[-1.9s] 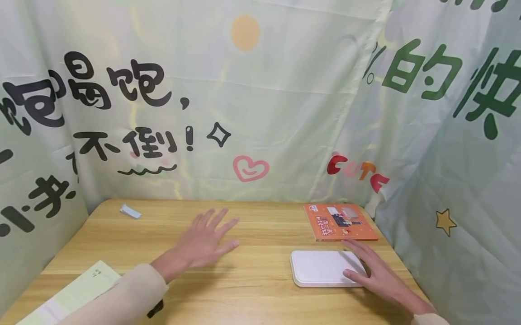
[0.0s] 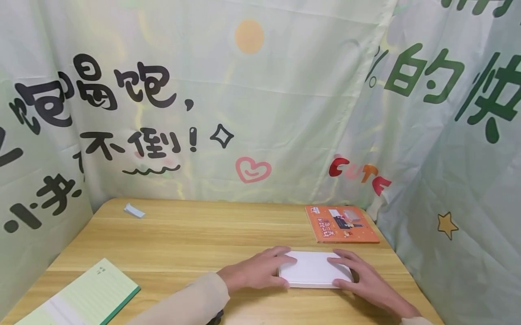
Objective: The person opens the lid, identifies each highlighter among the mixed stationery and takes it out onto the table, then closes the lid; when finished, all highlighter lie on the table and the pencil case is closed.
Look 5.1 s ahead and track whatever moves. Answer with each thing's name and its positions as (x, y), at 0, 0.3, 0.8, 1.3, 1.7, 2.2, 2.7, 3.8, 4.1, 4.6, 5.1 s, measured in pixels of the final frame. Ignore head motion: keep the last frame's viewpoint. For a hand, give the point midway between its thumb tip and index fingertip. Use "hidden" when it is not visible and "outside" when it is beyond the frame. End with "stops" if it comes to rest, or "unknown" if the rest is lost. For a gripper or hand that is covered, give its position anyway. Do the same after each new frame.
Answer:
white plastic pencil case: (315, 269) (296, 267) (273, 266) (263, 269) (257, 270) (257, 267) (257, 264) (250, 241) stops
left hand: (298, 275) (278, 273) (255, 272) (244, 275) (239, 276) (240, 272) (241, 269) (234, 245) (234, 245) (235, 238) (234, 227)
right hand: (334, 271) (316, 269) (293, 267) (284, 270) (279, 274) (279, 272) (279, 269) (271, 245) (271, 244) (271, 242) (281, 232)

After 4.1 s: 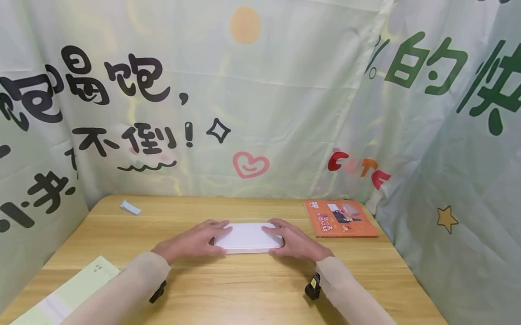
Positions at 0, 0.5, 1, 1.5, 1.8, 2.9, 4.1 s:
white plastic pencil case: (248, 237) (248, 238) (248, 237) (249, 235) (249, 233) (247, 228) (246, 227)
left hand: (232, 241) (233, 234) (232, 224) (230, 216) (220, 222) (227, 231) (227, 232)
right hand: (270, 240) (270, 238) (280, 228) (281, 231) (279, 223) (274, 218) (264, 235)

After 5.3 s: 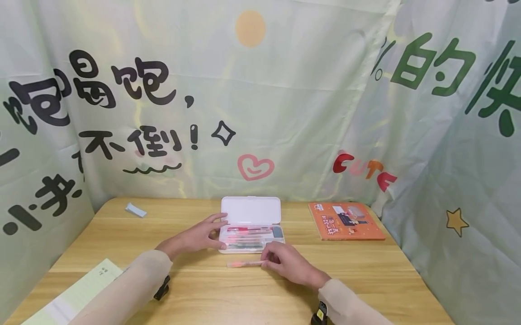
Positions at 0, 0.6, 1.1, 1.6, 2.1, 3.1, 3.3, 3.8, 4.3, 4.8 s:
right hand: (266, 265) (265, 267) (264, 249) (261, 249) (261, 249) (261, 249) (256, 247) (261, 248) (260, 247) (272, 249)

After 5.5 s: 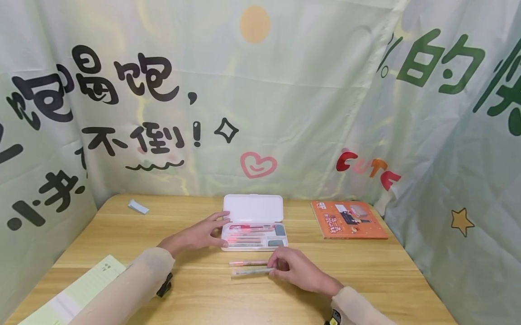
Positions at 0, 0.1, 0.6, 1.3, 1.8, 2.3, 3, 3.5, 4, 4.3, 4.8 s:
gray-green highlighter: (248, 237) (248, 237) (248, 237) (248, 237) (248, 237) (249, 238) (255, 237) (258, 270) (255, 291) stops
right hand: (272, 274) (272, 276) (271, 276) (271, 256) (264, 248) (262, 248) (271, 243) (278, 274) (275, 292) (273, 294) (272, 297)

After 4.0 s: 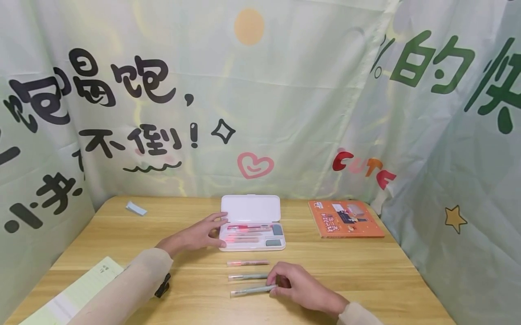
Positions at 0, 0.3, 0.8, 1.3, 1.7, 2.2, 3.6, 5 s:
pink highlighter: (243, 240) (243, 240) (243, 240) (243, 240) (243, 240) (243, 240) (245, 241) (291, 248)
right hand: (272, 291) (271, 293) (269, 295) (270, 286) (265, 247) (261, 240) (260, 243) (310, 251)

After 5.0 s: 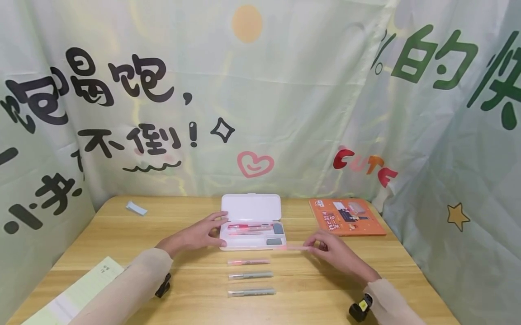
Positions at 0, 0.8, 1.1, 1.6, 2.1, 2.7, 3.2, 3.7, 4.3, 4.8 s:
pink highlighter: (291, 247) (298, 258) stops
pink highlighter: (249, 230) (249, 230) (249, 230) (249, 230) (249, 230) (249, 230) (251, 229) (256, 224) (281, 233) (299, 260)
right hand: (310, 250) (315, 259) (315, 259) (314, 252) (293, 232) (270, 230) (271, 232) (272, 228) (299, 236) (319, 261)

